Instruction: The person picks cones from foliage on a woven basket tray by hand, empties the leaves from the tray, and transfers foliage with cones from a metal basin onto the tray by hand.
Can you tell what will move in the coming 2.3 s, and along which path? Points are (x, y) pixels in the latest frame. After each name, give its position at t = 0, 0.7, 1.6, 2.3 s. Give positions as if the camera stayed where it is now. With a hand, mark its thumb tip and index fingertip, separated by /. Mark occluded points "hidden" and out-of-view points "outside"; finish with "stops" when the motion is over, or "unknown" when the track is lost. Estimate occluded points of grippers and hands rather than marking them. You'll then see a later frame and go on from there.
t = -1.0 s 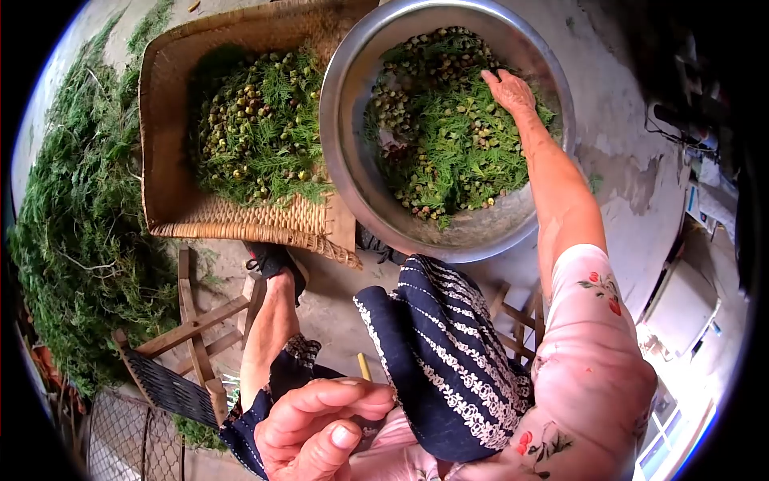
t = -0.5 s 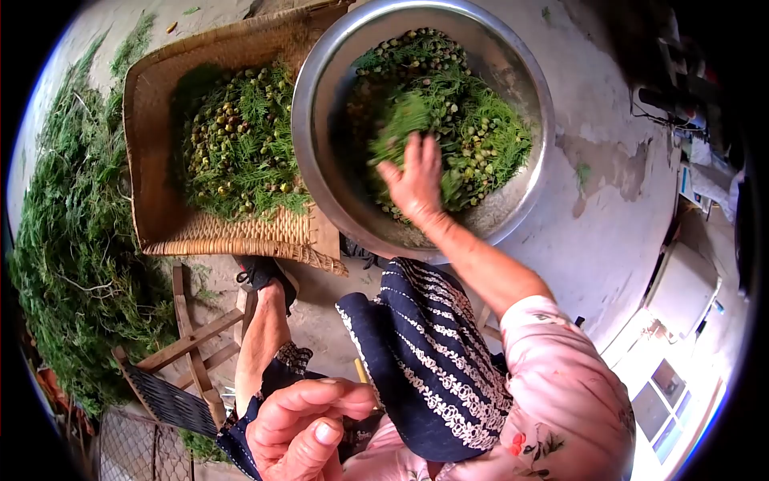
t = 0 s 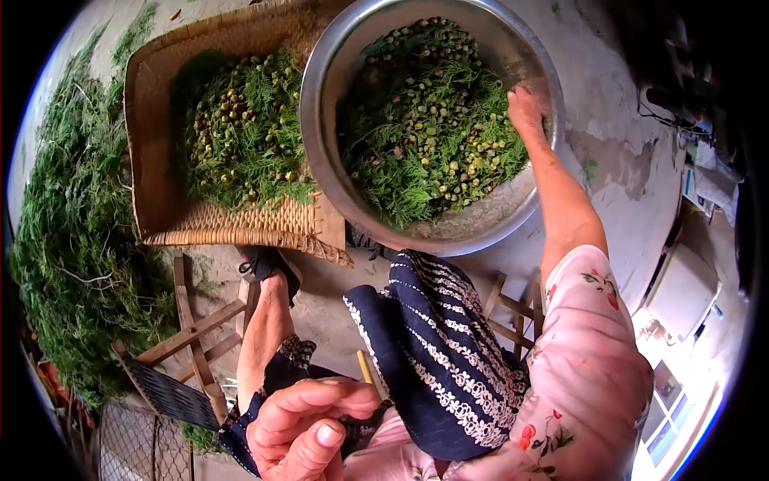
left hand: (336, 431)/(337, 388) (349, 421)/(353, 372) (342, 421)/(342, 365) (327, 427)/(334, 384)
right hand: (504, 91)/(509, 92) (472, 139)/(458, 143) (404, 176)/(390, 155) (442, 115)/(460, 86)

